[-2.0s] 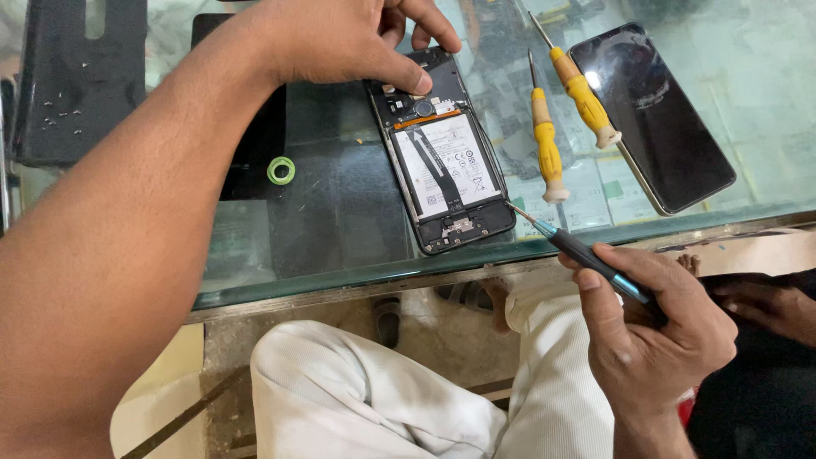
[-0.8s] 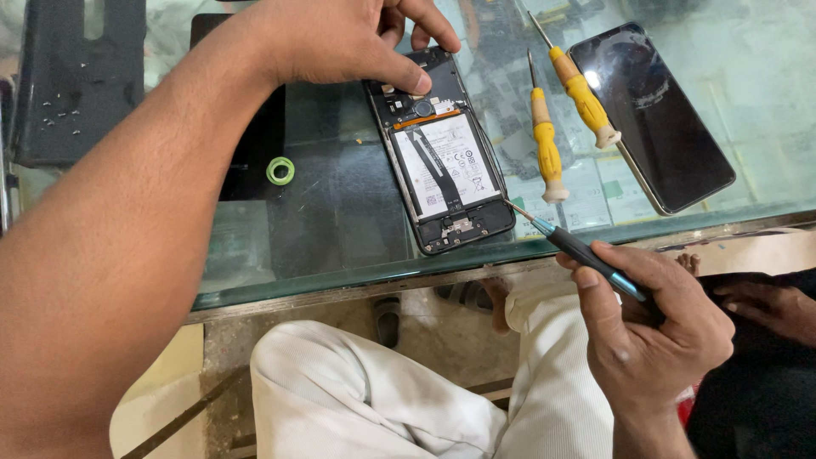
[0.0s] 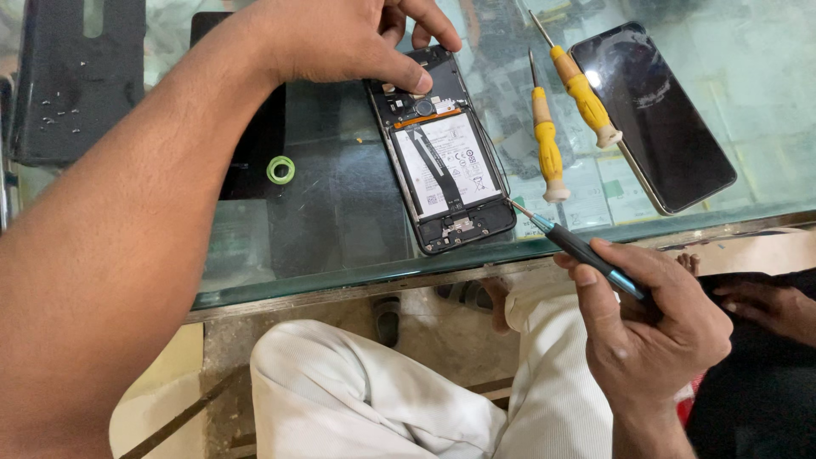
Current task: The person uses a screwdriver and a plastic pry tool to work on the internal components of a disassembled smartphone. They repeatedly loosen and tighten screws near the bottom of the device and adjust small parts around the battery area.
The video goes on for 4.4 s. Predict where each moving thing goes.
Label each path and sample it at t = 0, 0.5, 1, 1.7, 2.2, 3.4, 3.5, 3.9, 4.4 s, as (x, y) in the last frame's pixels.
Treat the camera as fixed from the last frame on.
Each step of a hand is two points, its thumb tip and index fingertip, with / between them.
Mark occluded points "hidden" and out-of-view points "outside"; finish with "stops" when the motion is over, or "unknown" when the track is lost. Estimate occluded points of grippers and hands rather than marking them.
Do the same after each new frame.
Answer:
black and teal precision screwdriver: (585, 255) (592, 259) (596, 257) (611, 260) (655, 151) (594, 141) (591, 139) (581, 136) (597, 125)
right hand: (587, 256)/(608, 240) (589, 258)/(611, 244) (594, 254)/(621, 237) (608, 260)/(646, 254) (660, 175)/(693, 123) (584, 146)/(608, 85) (581, 144)/(605, 83) (569, 140)/(599, 77) (591, 129)/(627, 73)

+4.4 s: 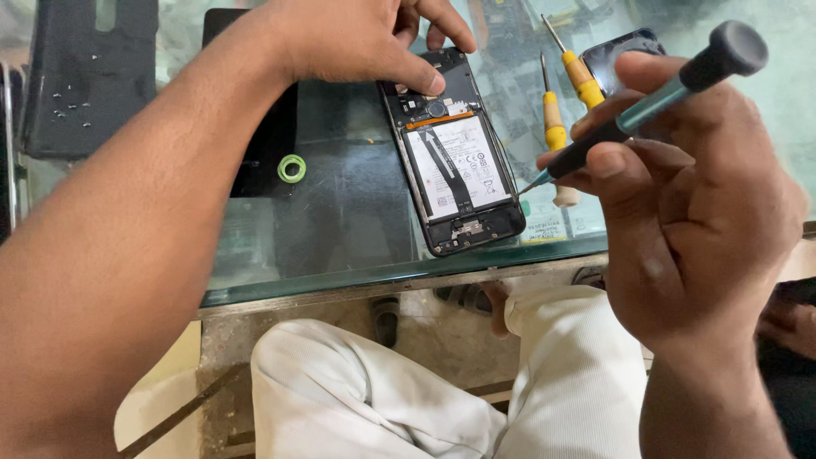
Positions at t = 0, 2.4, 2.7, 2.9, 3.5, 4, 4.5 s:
black and teal precision screwdriver: (609, 131) hidden (605, 101) (631, 112) (560, 134) (518, 136) (528, 137)
left hand: (431, 93)/(462, 45) (118, 90)/(113, 78) (267, 73)/(259, 48) (413, 36)/(411, 14) (448, 97)/(463, 48) (429, 99)/(448, 49) (426, 97)/(446, 48)

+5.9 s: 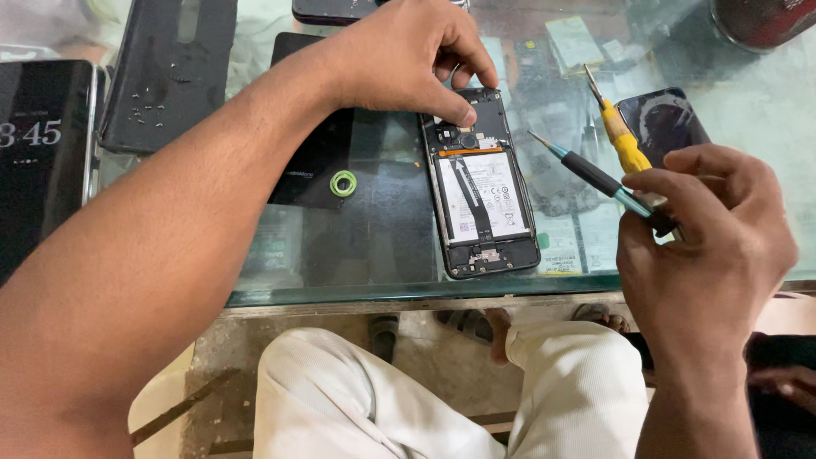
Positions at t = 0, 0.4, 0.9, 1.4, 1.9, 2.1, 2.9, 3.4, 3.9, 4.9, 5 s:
black and teal precision screwdriver: (602, 181) (610, 197) stops
yellow screwdriver with dark shaft: hidden (626, 145) (709, 197) (640, 230) (631, 228) (629, 229) (628, 228) (627, 228) (589, 231) (619, 235) (620, 237)
right hand: (636, 206)/(639, 180) (638, 233)/(650, 166) (748, 203)/(754, 172) (695, 229)/(746, 151) (684, 220)/(728, 154) (683, 221)/(730, 156) (684, 218)/(728, 151) (682, 221)/(721, 152) (568, 236)/(589, 180) (587, 246)/(589, 231) (583, 251)/(590, 234)

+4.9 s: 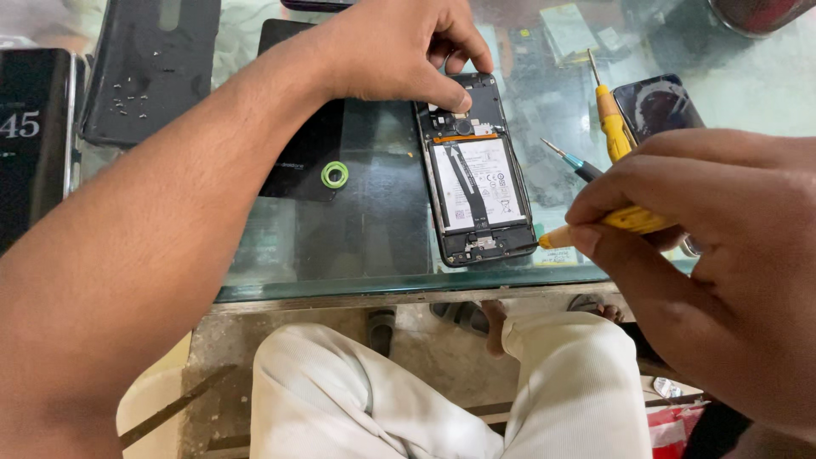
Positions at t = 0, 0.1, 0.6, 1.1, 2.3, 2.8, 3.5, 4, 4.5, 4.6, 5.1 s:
yellow screwdriver with dark shaft: (615, 224) (616, 226) (617, 228) (611, 237) (587, 237) (585, 247) (609, 241) (620, 236) (612, 251) (596, 255) (607, 264)
right hand: (583, 236)/(585, 222) (578, 242)/(585, 225) (583, 244)/(590, 227) (554, 245)/(566, 226) (569, 223)/(589, 179) (572, 243)/(587, 192) (556, 261)/(581, 208) (562, 224)/(594, 191) (569, 255)/(585, 201) (570, 267)/(570, 207) (566, 277)/(589, 226)

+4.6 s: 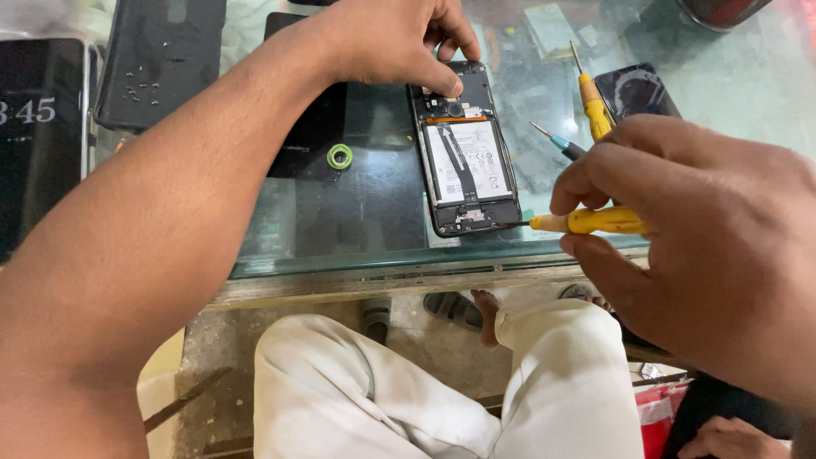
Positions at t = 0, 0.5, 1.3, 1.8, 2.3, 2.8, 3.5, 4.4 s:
black and teal precision screwdriver: (578, 154) (578, 154) (578, 154) (578, 154) (615, 211) (567, 266) (563, 228) (571, 222)
yellow screwdriver with dark shaft: (589, 222) (598, 233) (595, 197) (542, 165) stops
left hand: (452, 97)/(468, 60) (450, 95)/(466, 59) (444, 90)/(459, 53) (445, 91)/(458, 52) (446, 91)/(457, 52) (443, 90)/(457, 54) (484, 175)/(523, 134) (253, 7)/(243, 1)
right hand: (564, 240)/(562, 184) (560, 251)/(579, 203) (585, 212)/(586, 194) (600, 178)/(603, 152) (610, 227)/(620, 199) (557, 277)/(562, 246) (557, 238)/(571, 213) (577, 234)/(585, 216)

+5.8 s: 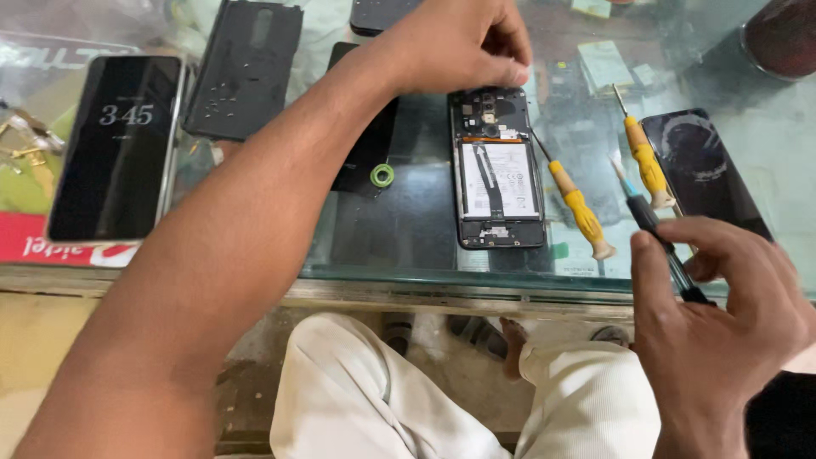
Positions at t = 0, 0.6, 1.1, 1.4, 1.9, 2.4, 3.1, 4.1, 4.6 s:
black and teal precision screwdriver: (654, 229) (612, 175) stops
yellow screwdriver with dark shaft: (574, 200) (574, 200) (635, 236) (626, 219) (631, 217) (613, 192) (609, 212) (619, 223) (618, 222)
left hand: (523, 81)/(521, 64) (499, 129)/(506, 90) (499, 133)/(504, 89) (503, 134)/(506, 88) (504, 132)/(508, 87) (502, 132)/(507, 88) (508, 134)/(514, 91) stops
right hand: (646, 244)/(665, 238) (589, 235)/(621, 218) (676, 243)/(748, 201) (659, 230)/(731, 190) (665, 225)/(734, 185) (606, 185)/(666, 135) (580, 219)/(586, 163) (571, 233)/(594, 177) (579, 249)/(578, 184)

